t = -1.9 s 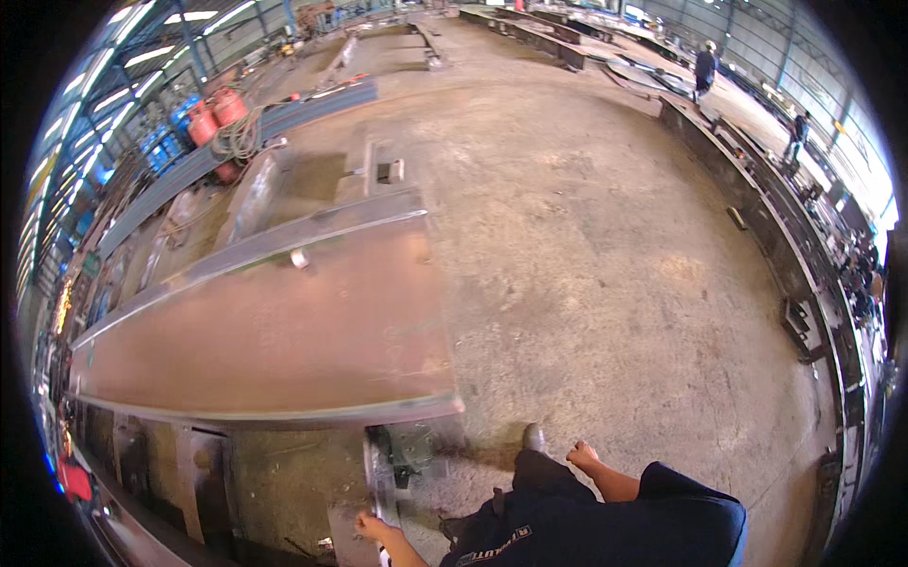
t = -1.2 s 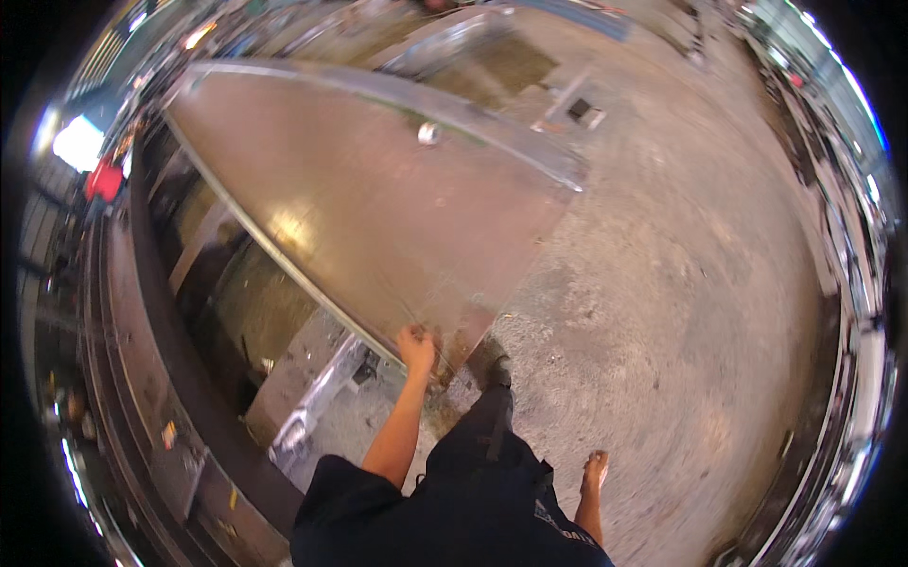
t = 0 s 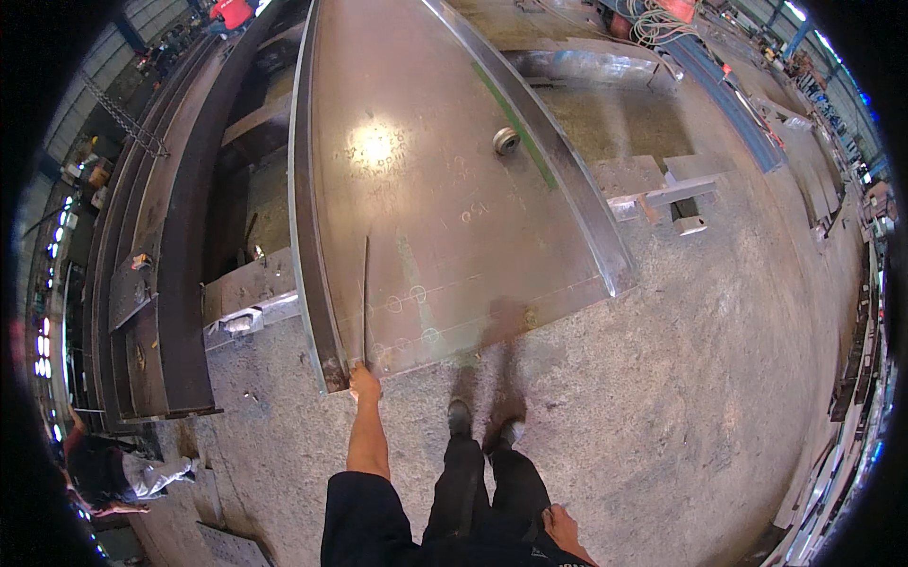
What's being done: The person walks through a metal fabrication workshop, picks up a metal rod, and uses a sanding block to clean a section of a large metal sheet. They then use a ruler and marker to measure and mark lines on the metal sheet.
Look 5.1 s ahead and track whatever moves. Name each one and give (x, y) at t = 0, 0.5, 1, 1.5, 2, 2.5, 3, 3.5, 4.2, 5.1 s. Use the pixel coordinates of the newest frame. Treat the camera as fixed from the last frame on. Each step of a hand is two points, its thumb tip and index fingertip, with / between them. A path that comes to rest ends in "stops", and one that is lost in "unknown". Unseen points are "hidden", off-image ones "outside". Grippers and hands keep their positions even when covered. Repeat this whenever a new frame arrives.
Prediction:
thin L-shaped metal rod: (366, 305) (380, 349) (506, 462) (500, 498) (464, 395) (516, 250) (636, 259) (687, 340) (764, 380) (768, 447)
white chalk stick: hidden hidden hidden hidden (666, 350) (692, 363) (687, 453) (668, 471) hidden (680, 544)
left hand: (367, 374)/(360, 366) (387, 433)/(373, 428) (480, 507)/(475, 500) (493, 527)/(480, 528) (459, 471)/(442, 465) (472, 435)/(465, 432) (573, 404)/(557, 412) (638, 380)/(624, 379) (753, 353)/(746, 345) (772, 443)/(768, 436)
right hand: (543, 514)/(550, 510) (550, 506)/(558, 502) (570, 479)/(573, 474) (583, 465)/(581, 472) (679, 333)/(661, 340) (702, 352)/(692, 343) (701, 440)/(688, 442) (672, 469)/(658, 473) (602, 481)/(598, 475) (694, 534)/(689, 532)

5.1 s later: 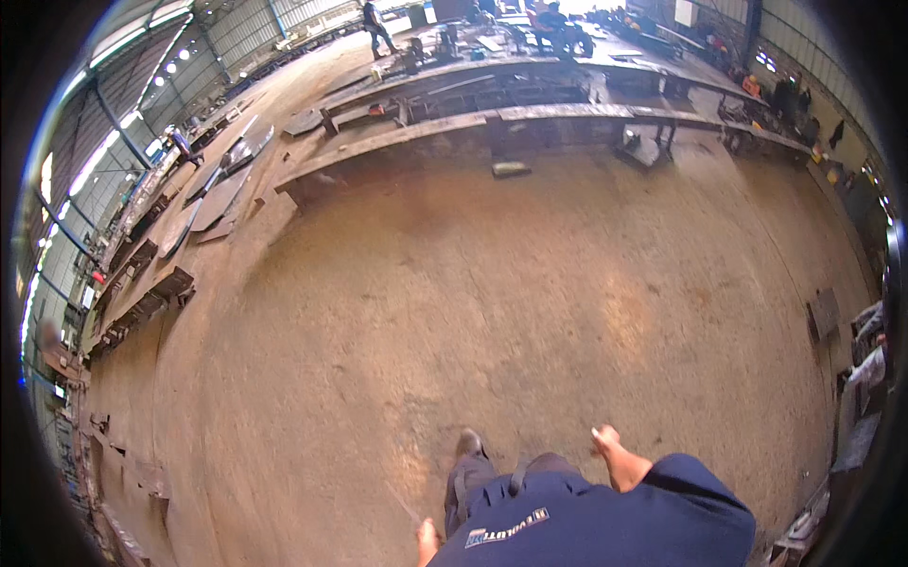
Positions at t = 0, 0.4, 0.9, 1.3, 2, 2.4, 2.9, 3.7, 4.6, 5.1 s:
thin L-shaped metal rod: (406, 507) (325, 307) (419, 215) (409, 177) (407, 138) (427, 130) (450, 127) (447, 133) stops
white chalk stick: (596, 434) (521, 356) (452, 229) (425, 178) (415, 129) (454, 162) hidden hidden hidden hidden
left hand: (403, 516)/(409, 526) (333, 357)/(326, 362) (384, 244)/(381, 248) (370, 189)/(369, 193) (369, 136)/(370, 139) (396, 124)/(394, 126) (436, 133)/(436, 135) stops
right hand: (563, 432)/(566, 436) (518, 359)/(520, 361) (452, 229)/(457, 233) (425, 177)/(429, 180) (415, 127)/(417, 132) (453, 161)/(453, 164) (472, 175)/(475, 173) (467, 173)/(473, 171) (467, 176)/(472, 175) (473, 173)/(479, 170)

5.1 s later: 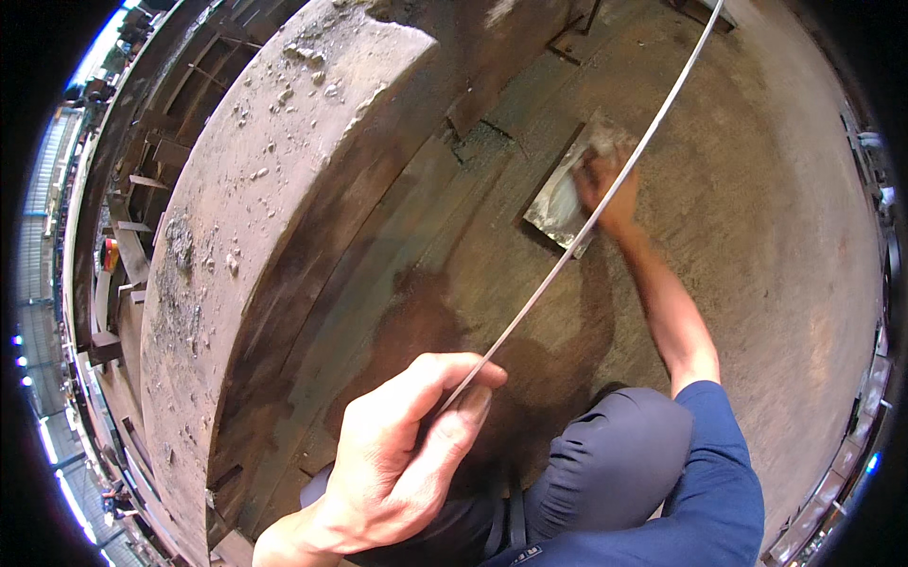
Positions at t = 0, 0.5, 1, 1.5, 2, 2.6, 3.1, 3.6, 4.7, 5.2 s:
thin L-shaped metal rod: (603, 204) (595, 203) (604, 212) (578, 199) (578, 199) (596, 201) (592, 212) (581, 217) (446, 203) (451, 204)
left hand: (469, 397)/(489, 373) (477, 397)/(496, 371) (475, 410)/(493, 384) (468, 401)/(488, 375) (470, 403)/(486, 372) (466, 414)/(488, 380) (464, 420)/(486, 386) (462, 421)/(479, 390) (410, 400)/(436, 376) (411, 401)/(439, 377)
right hand: (566, 189)/(574, 163) (568, 201)/(575, 180) (563, 215)/(565, 191) (572, 188)/(577, 168) (577, 182)/(585, 163) (575, 181)/(583, 162) (566, 203)/(566, 173) (566, 214)/(565, 182) (567, 213)/(564, 182) (563, 211)/(557, 185)

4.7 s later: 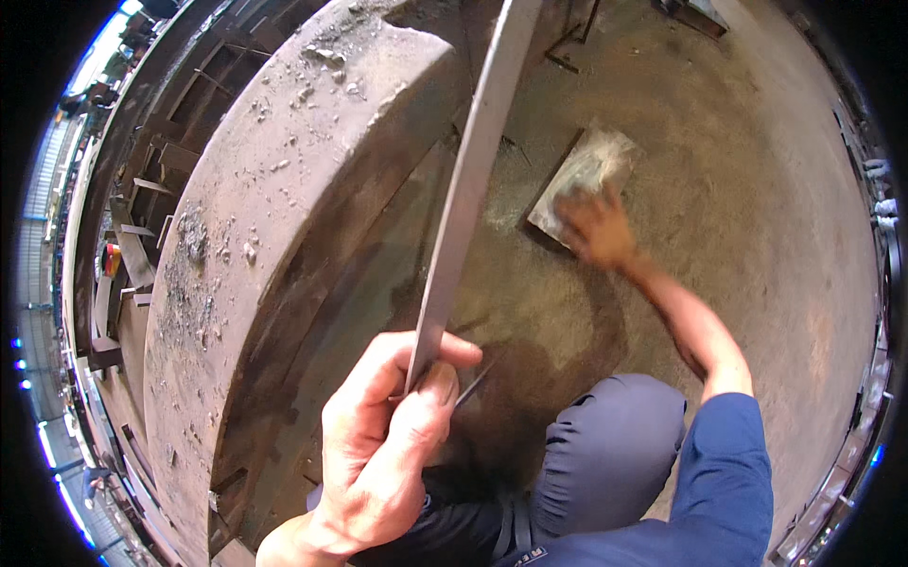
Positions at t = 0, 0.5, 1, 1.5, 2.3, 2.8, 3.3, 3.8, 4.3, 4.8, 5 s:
thin L-shaped metal rod: (470, 184) (474, 185) (509, 182) (507, 187) (517, 184) (535, 182) (558, 183) (553, 191) (543, 190) (541, 198) (546, 198)
left hand: (434, 372)/(457, 352) (434, 373)/(460, 353) (438, 387)/(468, 361) (444, 383)/(471, 359) (453, 390)/(479, 366) (464, 397)/(488, 363) (461, 408)/(485, 372) (467, 413)/(490, 378) (462, 399)/(488, 371) stops
right hand: (573, 212)/(570, 182) (569, 210)/(563, 185) (570, 202)/(570, 173) (573, 201)/(575, 176) (577, 193)/(577, 168) (577, 207)/(574, 180) (574, 220)/(569, 195) (568, 217)/(566, 190) (578, 193)/(575, 164) (582, 202)/(579, 172) (573, 217)/(566, 189)

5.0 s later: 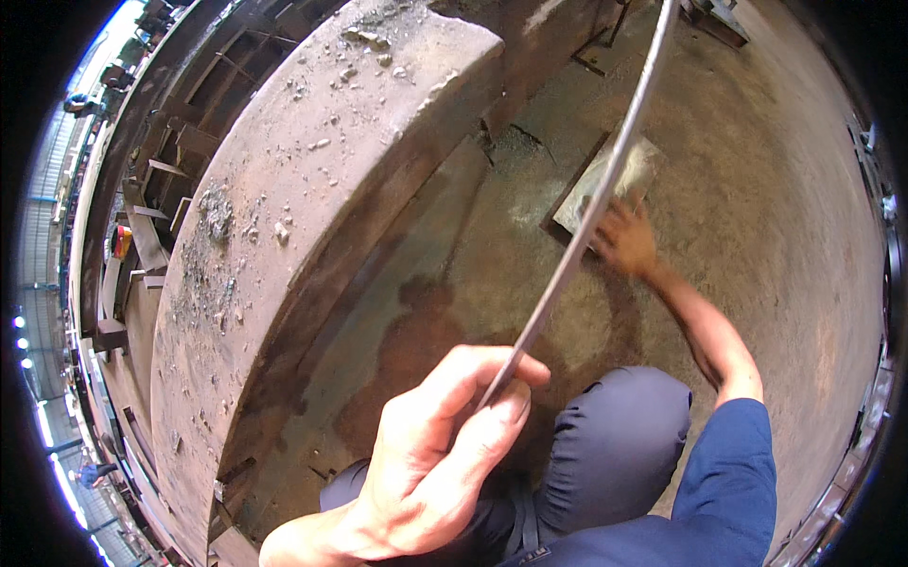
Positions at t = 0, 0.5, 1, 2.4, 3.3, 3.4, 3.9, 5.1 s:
thin L-shaped metal rod: (602, 197) (595, 199) (594, 200) (587, 203) (588, 198) (583, 199) (606, 192) (591, 203)
right hand: (596, 222)/(591, 194) (600, 217)/(597, 189) (598, 211)/(599, 186) (599, 208)/(601, 175) (595, 218)/(592, 189) (602, 207)/(600, 177) (596, 218)/(597, 186) (599, 205)/(606, 174)

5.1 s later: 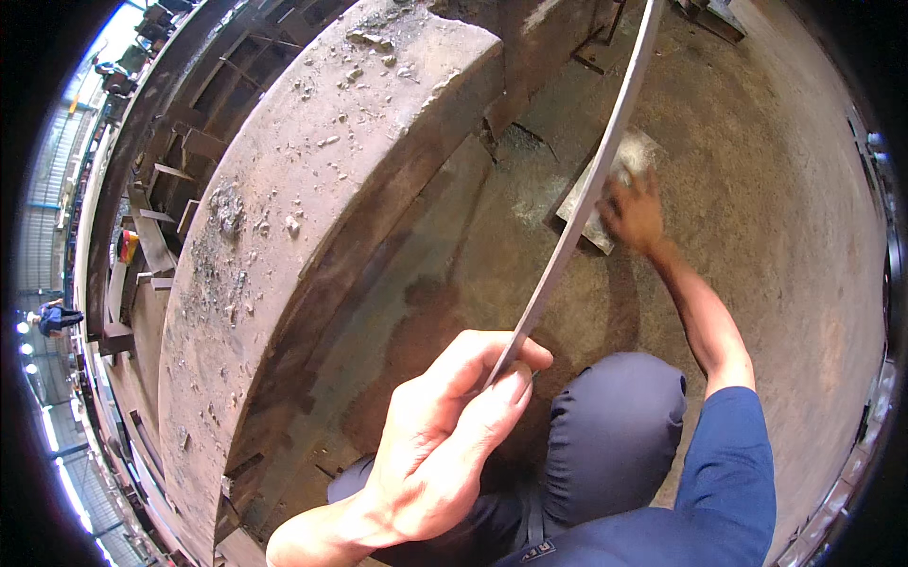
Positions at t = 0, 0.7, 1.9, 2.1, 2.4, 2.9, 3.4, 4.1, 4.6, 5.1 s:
thin L-shaped metal rod: (593, 189) (610, 182) (675, 38) hidden hidden (883, 313) hidden hidden hidden hidden
left hand: (515, 378)/(535, 353) (512, 377)/(537, 355) outside unknown
right hand: (601, 201)/(607, 171) (600, 221)/(598, 188) unknown

